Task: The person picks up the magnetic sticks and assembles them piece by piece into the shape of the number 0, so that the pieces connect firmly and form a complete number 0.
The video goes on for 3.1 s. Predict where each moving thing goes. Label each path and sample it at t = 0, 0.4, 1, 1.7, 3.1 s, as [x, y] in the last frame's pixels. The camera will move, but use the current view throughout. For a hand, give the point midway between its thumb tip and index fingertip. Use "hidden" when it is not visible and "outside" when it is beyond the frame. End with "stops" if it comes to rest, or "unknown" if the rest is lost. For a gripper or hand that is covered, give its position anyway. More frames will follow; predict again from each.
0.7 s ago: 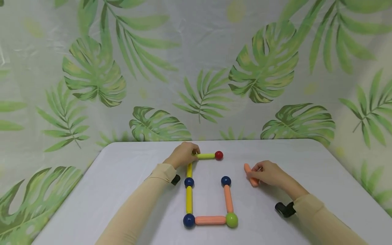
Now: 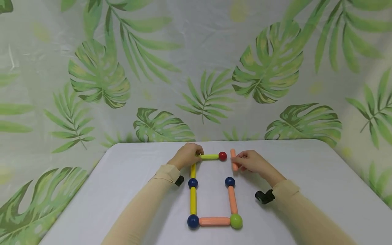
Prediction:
salmon-pink magnetic stick: [234, 160] [228, 160] [227, 163] [227, 166] [227, 168]
right hand: [236, 161] [230, 160] [228, 164] [229, 166] [230, 168]

